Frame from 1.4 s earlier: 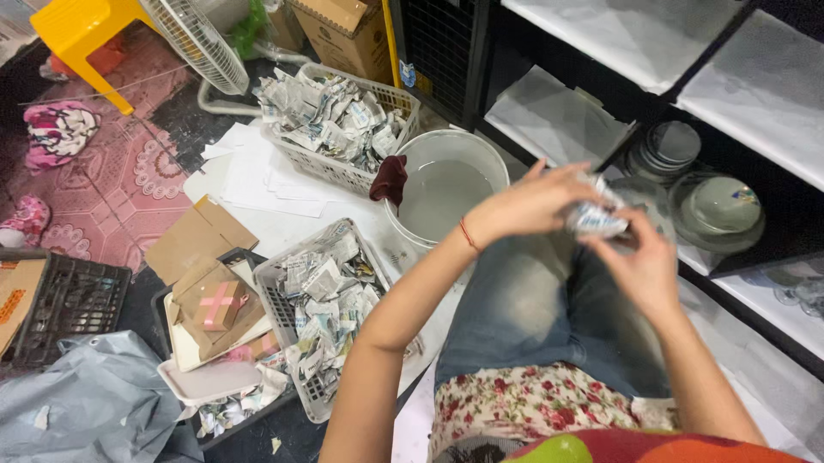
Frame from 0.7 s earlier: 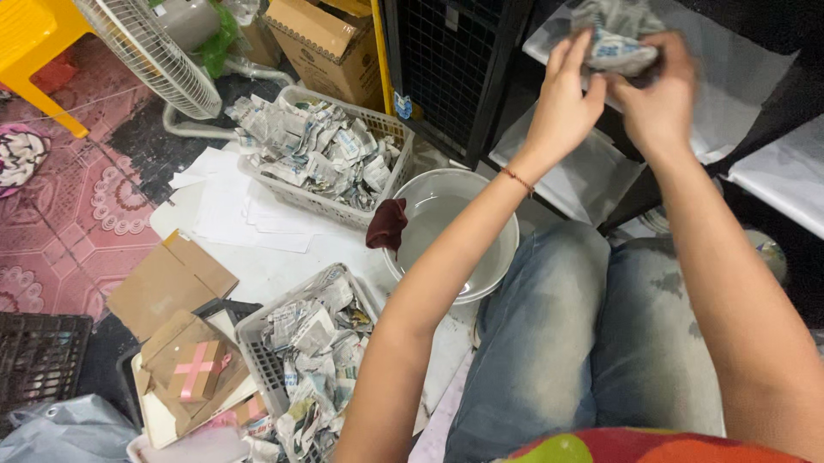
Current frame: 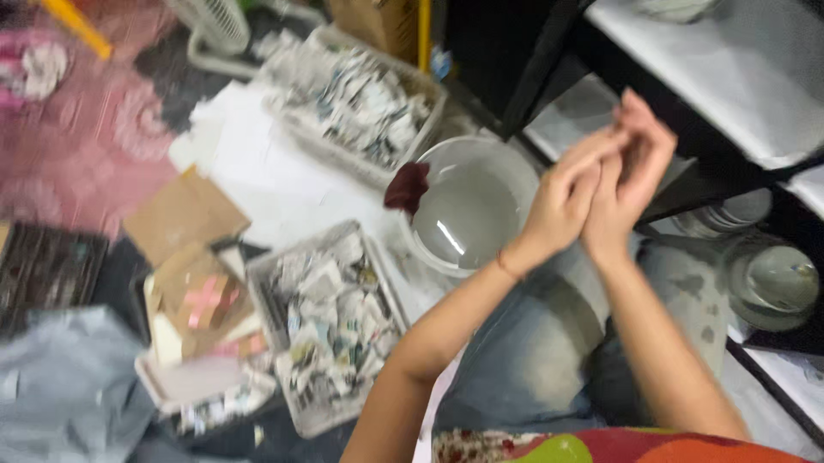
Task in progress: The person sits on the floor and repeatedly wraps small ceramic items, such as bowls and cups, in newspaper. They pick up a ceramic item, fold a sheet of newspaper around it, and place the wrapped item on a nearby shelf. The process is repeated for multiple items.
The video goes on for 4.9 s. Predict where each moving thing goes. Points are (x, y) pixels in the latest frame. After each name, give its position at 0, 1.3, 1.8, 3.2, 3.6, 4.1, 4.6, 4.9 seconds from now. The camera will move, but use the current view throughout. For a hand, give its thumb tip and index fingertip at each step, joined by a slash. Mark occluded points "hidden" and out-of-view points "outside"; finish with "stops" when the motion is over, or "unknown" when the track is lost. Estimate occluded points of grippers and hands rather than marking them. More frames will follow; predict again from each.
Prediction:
newspaper sheet with a light blue strip: hidden (345, 312) (366, 308) (607, 264) (679, 278) (651, 260) (642, 256) (666, 263)
small white bowl with blue and green pattern: (780, 278) (780, 278) (780, 278) (780, 278) (780, 278) (780, 278) (801, 263) (814, 253)
left hand: (593, 167)/(613, 146) (336, 319)/(312, 307) (351, 314)/(352, 304) (527, 245)/(510, 225) (624, 269)/(658, 223) (700, 360)/(713, 313) (682, 345)/(716, 314) (694, 358)/(718, 350)
right hand: (610, 145)/(632, 119) (411, 315)/(404, 311) (370, 316)/(380, 302) (663, 320)/(659, 313) (710, 335)/(736, 334) (766, 280)/(779, 269) (744, 249)/(744, 240) (803, 262)/(810, 252)

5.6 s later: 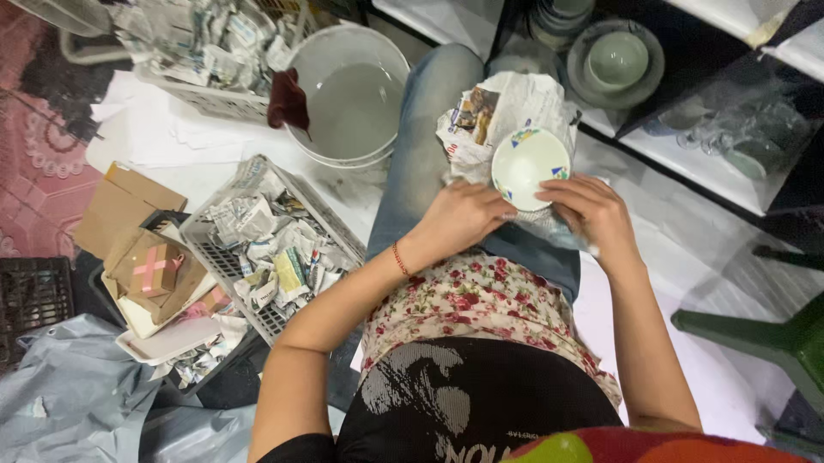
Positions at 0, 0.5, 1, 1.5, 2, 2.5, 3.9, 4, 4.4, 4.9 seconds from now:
newspaper sheet with a light blue strip: (509, 135) (526, 144) (539, 140) (540, 145) (543, 146) (546, 142) (527, 148) (526, 146) (529, 173) (528, 166)
small white bowl with blue and green pattern: (530, 168) (541, 168) (541, 167) (538, 180) (548, 176) hidden hidden hidden hidden hidden
left hand: (504, 226)/(506, 215) (518, 192)/(528, 159) (515, 189)/(526, 159) (504, 168)/(497, 134) (488, 164)/(491, 167) (525, 195)/(528, 175) (486, 164)/(483, 120) (498, 133)/(505, 112) (528, 156)/(535, 148) (505, 192)/(506, 149)
right hand: (551, 205)/(542, 192) (587, 203)/(578, 189) (565, 208)/(573, 198) (521, 224)/(539, 203) (536, 199)/(561, 195) (540, 188)/(563, 168) (518, 200)/(533, 180) (521, 204)/(534, 183) (525, 214)/(537, 191) (539, 212)/(522, 166)

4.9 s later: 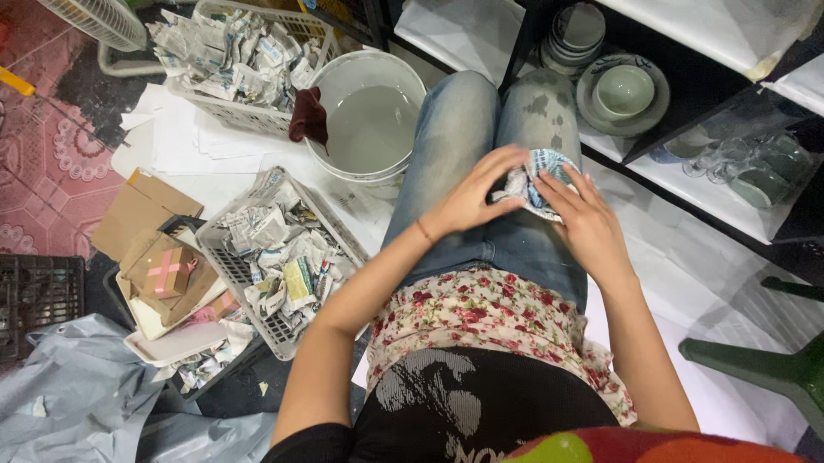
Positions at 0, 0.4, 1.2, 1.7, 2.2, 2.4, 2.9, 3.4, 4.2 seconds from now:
newspaper sheet with a light blue strip: (541, 181) (542, 181) (543, 181) (543, 184) (547, 189) (537, 191) (480, 91) outside outside
left hand: (518, 205)/(521, 165) (506, 200)/(503, 187) (509, 198)/(504, 189) (523, 198)/(519, 189) (503, 226)/(523, 200) (503, 215)/(520, 201) (444, 120)/(460, 110) outside outside
right hand: (550, 227)/(536, 181) (550, 228)/(536, 185) (547, 228)/(538, 186) (543, 226)/(534, 192) (549, 230)/(538, 206) (544, 234)/(530, 214) (489, 139)/(488, 124) outside outside

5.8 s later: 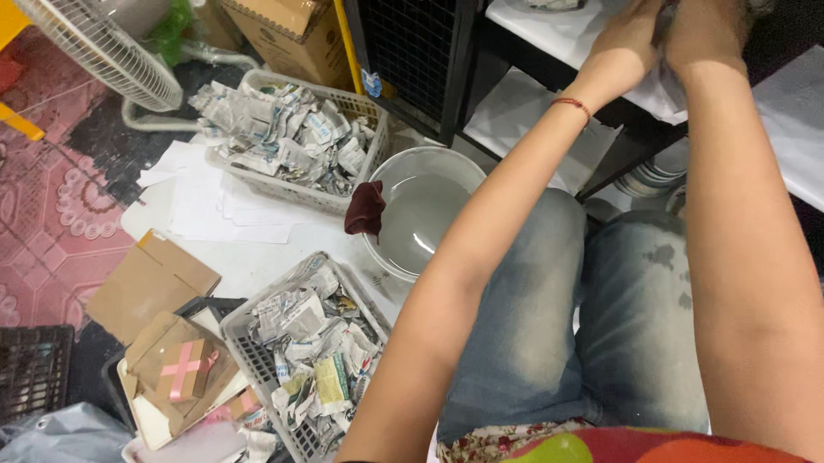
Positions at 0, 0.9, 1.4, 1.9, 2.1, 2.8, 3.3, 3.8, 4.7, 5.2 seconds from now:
small folded newspaper piece: (301, 316) (301, 316) (298, 307) (313, 355) (309, 366) hidden hidden hidden hidden hidden
newspaper sheet with blue headline and photo: hidden hidden hidden hidden hidden hidden (264, 329) (306, 345) (506, 385) (620, 388)
yellow and green newspaper scrap: (330, 379) (330, 379) (330, 379) (330, 379) (330, 379) (330, 379) (294, 290) (283, 264) stops
left hand: (652, 35)/outside (349, 340)/(327, 320) (291, 312)/(278, 318) (306, 377)/(290, 371) (298, 378)/(268, 373) (304, 320)/(283, 318) (285, 345)/(285, 353) (298, 376)/(301, 364) outside outside

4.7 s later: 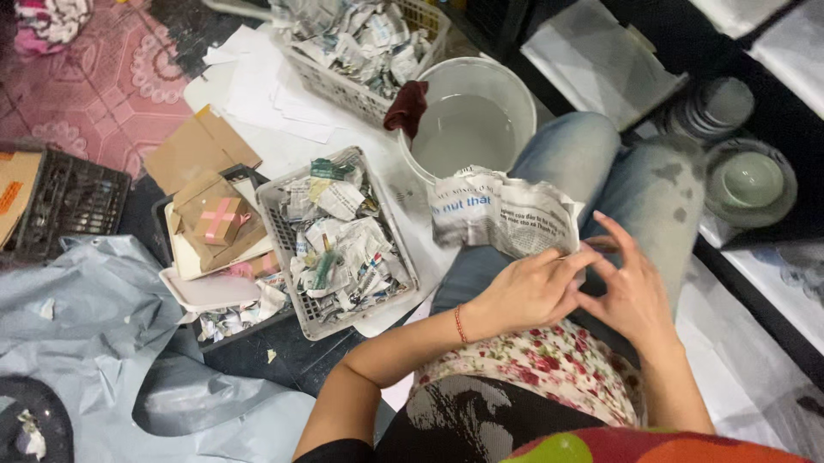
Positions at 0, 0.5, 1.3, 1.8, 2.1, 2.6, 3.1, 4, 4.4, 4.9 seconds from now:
newspaper sheet with blue headline and photo: (505, 216) (599, 222) (616, 186) (603, 184) (612, 180) (643, 192) (685, 208) (677, 221) (744, 238) (704, 207)
green rectangular divided dish: hidden outside outside outside outside outside outside outside outside (810, 234)
left hand: (575, 289)/(585, 253) (657, 309)/(678, 277) (621, 289)/(596, 242) (685, 267)/(705, 220) (683, 280)/(708, 231) (734, 260)/(736, 254) (772, 297)/(771, 295) (747, 297)/(749, 292) (721, 322)/(733, 324) (645, 292)/(666, 295)
right hand: (576, 291)/(583, 261) (649, 285)/(671, 251) (679, 271)/(692, 263) (693, 272)/(706, 266) (713, 264)/(713, 252) (798, 260)/(799, 252) outside outside outside (769, 292)/(792, 279)

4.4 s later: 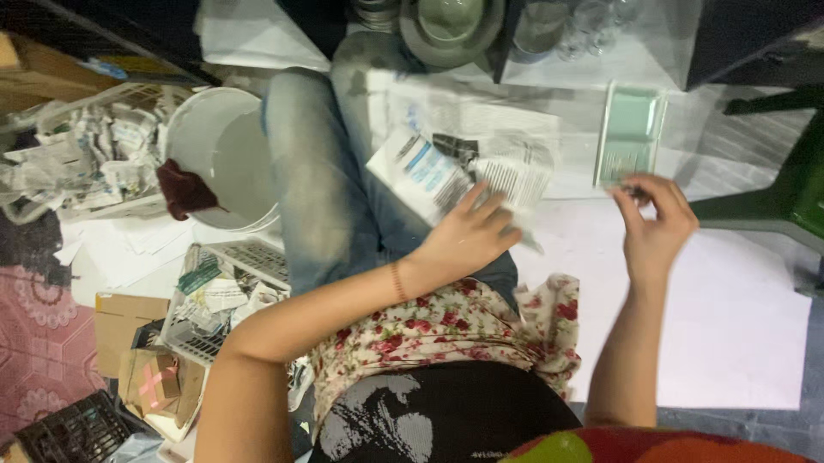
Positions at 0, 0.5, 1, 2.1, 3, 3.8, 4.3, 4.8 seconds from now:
newspaper sheet with blue headline and photo: (463, 154) (378, 178) (462, 157) (406, 171) (391, 162) (376, 158) (381, 139) (390, 143)
green rectangular divided dish: (630, 135) (399, 187) (344, 203) (435, 194) (413, 185) (376, 179) (371, 152) (372, 154)
left hand: (495, 240)/(507, 233) (391, 279)/(406, 271) (459, 266)/(451, 255) (370, 174)/(334, 133) (377, 251)/(345, 175) (354, 250)/(315, 171) (381, 222)/(358, 164) (417, 251)/(392, 171)
right hand: (609, 187)/(625, 184) (446, 231)/(446, 213) (410, 240)/(408, 222) (453, 237)/(461, 227) (421, 225)/(429, 216) (405, 216)/(403, 210) (406, 209)/(398, 192) (436, 255)/(444, 211)

